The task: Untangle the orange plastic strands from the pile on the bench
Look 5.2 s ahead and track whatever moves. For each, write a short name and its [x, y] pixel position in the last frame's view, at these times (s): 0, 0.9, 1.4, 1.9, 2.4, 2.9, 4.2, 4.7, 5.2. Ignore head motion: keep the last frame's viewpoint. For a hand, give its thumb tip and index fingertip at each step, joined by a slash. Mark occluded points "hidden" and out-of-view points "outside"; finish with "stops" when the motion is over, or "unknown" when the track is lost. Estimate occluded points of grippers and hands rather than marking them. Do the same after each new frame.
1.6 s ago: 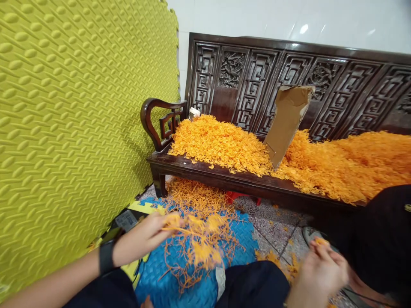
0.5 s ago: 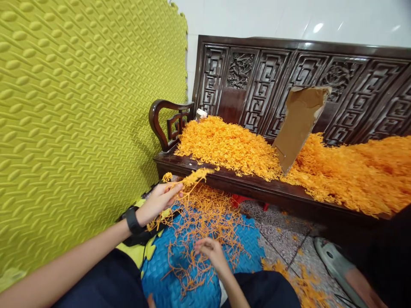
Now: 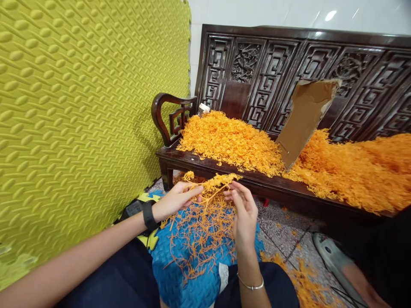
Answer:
orange plastic branched sprig: [211, 185] [222, 198] [232, 204] [230, 212] [227, 209] [235, 226] [210, 185] [218, 197] [220, 204]
left hand: [204, 187]/[199, 201] [217, 192]/[209, 203] [224, 196]/[217, 207] [224, 200]/[217, 210] [220, 198]/[214, 208] [223, 217]/[213, 226] [206, 181]/[199, 190] [210, 192]/[203, 201] [212, 204]/[202, 212]
right hand: [233, 193]/[231, 185] [240, 211]/[242, 197] [251, 215]/[251, 207] [246, 227]/[247, 217] [248, 225]/[245, 217] [262, 225]/[262, 224] [221, 215]/[221, 202] [237, 209]/[236, 204] [249, 209]/[249, 208]

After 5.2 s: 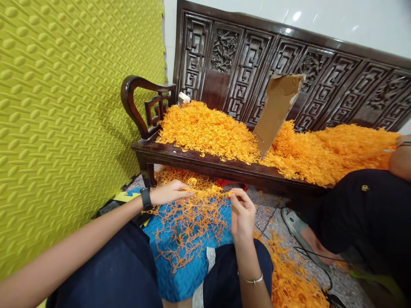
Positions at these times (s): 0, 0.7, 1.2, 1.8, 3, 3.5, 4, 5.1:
orange plastic branched sprig: [204, 193] [198, 195] [199, 175] [211, 199] [197, 227] [190, 199] [186, 203] [184, 227]
small orange plastic piece: hidden hidden hidden hidden [301, 225] [227, 177] hidden hidden
left hand: [196, 195]/[187, 204] [192, 198]/[178, 207] [194, 177]/[186, 189] [212, 201]/[198, 211] [195, 224]/[179, 235] [187, 199]/[174, 210] [183, 200]/[170, 211] [180, 230]/[162, 237]
right hand: [231, 194]/[231, 194] [366, 239]/[383, 245] [227, 169]/[232, 161] [245, 194]/[229, 185] [301, 222]/[300, 226] [234, 179]/[237, 172] [196, 222]/[197, 222] [317, 220]/[322, 222]

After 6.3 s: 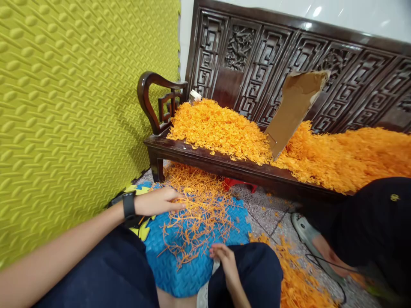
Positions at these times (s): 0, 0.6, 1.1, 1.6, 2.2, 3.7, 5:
orange plastic branched sprig: [191, 208] [188, 213] [189, 204] [198, 205] [198, 207] [193, 206] [201, 220]
left hand: [188, 208]/[173, 213] [180, 210]/[173, 214] [183, 205]/[170, 211] [195, 204]/[181, 209] [196, 212]/[183, 214] [191, 203]/[177, 209] [197, 214]/[179, 217]
right hand: [216, 248]/[213, 250] [272, 213]/[273, 213] [256, 213]/[257, 212] [257, 145]/[278, 124] [205, 201]/[200, 189] [201, 221]/[198, 220] [253, 185]/[249, 186]

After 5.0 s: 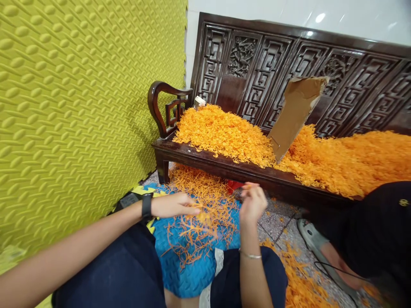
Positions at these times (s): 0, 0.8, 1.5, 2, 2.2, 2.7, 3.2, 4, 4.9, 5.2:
orange plastic branched sprig: [203, 216] [191, 203] [189, 202] [195, 209] [182, 206] hidden hidden [196, 195] [195, 201] [195, 203]
left hand: [200, 210]/[183, 213] [191, 196]/[178, 202] [194, 195]/[181, 200] [192, 200]/[177, 205] [183, 198]/[167, 202] unknown
right hand: [253, 186]/[250, 186] [199, 248]/[200, 220] [203, 211]/[200, 199] [208, 199]/[210, 200] [248, 204]/[249, 203] [255, 178]/[247, 176] [210, 225]/[206, 225] [209, 194]/[203, 191] [226, 195]/[224, 192] [217, 202]/[217, 186]

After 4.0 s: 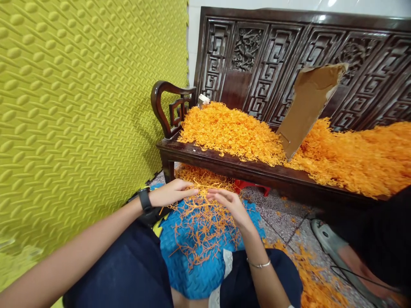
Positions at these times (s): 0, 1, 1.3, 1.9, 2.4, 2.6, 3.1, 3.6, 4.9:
orange plastic branched sprig: [202, 196] [201, 202] [201, 204] [204, 194] [200, 207] [201, 196] [215, 207] [199, 190] [205, 206]
right hand: [216, 195]/[210, 191] [234, 195]/[231, 192] [224, 202]/[224, 186] [225, 201]/[215, 197] [201, 205]/[199, 196] [201, 198]/[198, 197] [220, 205]/[224, 208] [240, 236]/[241, 233] [268, 206]/[267, 205]

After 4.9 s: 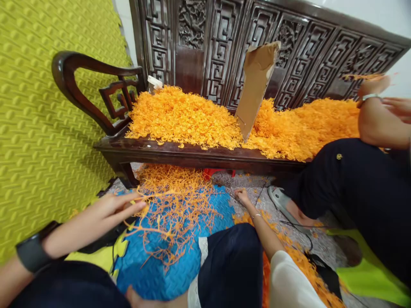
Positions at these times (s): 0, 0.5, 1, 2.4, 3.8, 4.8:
orange plastic branched sprig: [157, 214] [164, 202] [168, 193] [186, 191] [155, 173] [160, 169]

